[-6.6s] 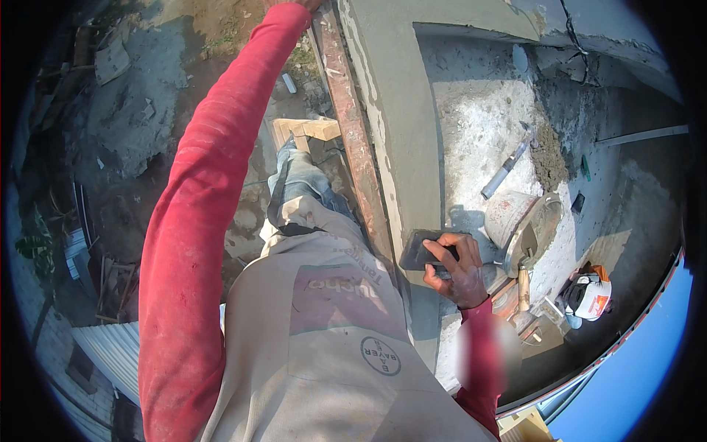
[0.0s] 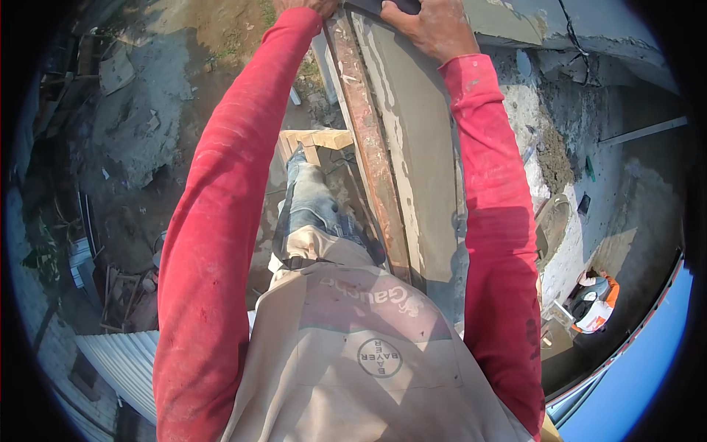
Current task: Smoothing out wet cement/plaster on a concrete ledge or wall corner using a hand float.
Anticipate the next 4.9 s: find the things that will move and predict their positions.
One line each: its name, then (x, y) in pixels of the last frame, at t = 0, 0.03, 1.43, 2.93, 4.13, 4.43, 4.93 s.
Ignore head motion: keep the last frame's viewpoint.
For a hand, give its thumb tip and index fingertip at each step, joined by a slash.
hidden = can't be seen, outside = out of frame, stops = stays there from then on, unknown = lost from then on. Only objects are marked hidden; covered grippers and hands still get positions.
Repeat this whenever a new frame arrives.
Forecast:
black rectangular hand float: (387, 7) (392, 16) (442, 160) (472, 152) (462, 215) (447, 221) (450, 232)
right hand: (394, 20)/outside (399, 25)/outside (402, 176)/(404, 167) (466, 163)/(483, 132) (465, 232)/(450, 211) (450, 237)/(434, 217) (454, 250)/(435, 232)

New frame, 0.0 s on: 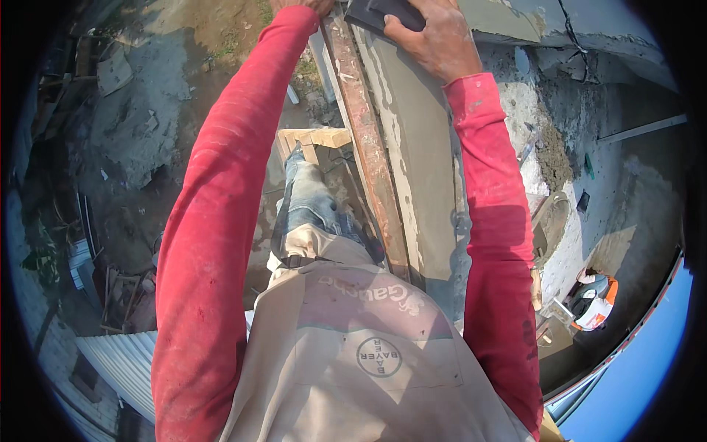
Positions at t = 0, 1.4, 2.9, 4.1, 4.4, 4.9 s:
black rectangular hand float: (389, 13) (440, 158) (470, 150) (461, 213) (446, 219) (449, 230)
right hand: (396, 22)/outside (400, 174)/(402, 165) (465, 161)/(482, 130) (464, 230)/(448, 209) (449, 235)/(433, 215) (453, 248)/(434, 230)

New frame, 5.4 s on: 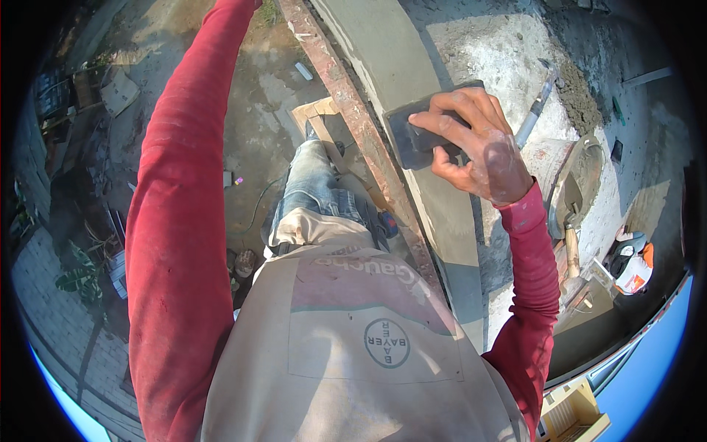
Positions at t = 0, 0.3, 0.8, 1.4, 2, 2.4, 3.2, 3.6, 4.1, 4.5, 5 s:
black rectangular hand float: (436, 125) (507, 205) (590, 215) (569, 164) (562, 168) (569, 216) (460, 144) (480, 172) (471, 190) (413, 94) (392, 38)
right hand: (447, 146)/(420, 119) (511, 225)/(517, 184) (593, 221)/(594, 205) (581, 174)/(574, 163) (576, 165)/(572, 157) (579, 227)/(577, 207) (464, 161)/(449, 123) (480, 186)/(461, 148) (475, 211)/(449, 189) (430, 105)/(399, 70) (408, 51)/(381, 11)

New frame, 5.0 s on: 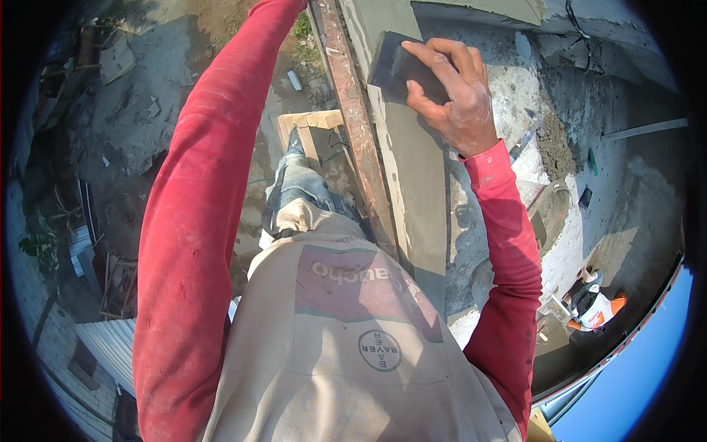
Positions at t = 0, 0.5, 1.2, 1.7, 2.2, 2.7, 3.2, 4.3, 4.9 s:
black rectangular hand float: (413, 73) (432, 167) (442, 172) (442, 239) (410, 54) (430, 149) (393, 33) outside (403, 24)
right hand: (422, 87)/(412, 49) (432, 180)/(423, 148) (439, 187)/(428, 155) (435, 255)/(425, 239) (410, 66)/(406, 28) (426, 166)/(411, 139) (399, 43)/(385, 9) outside (413, 37)/(394, 5)

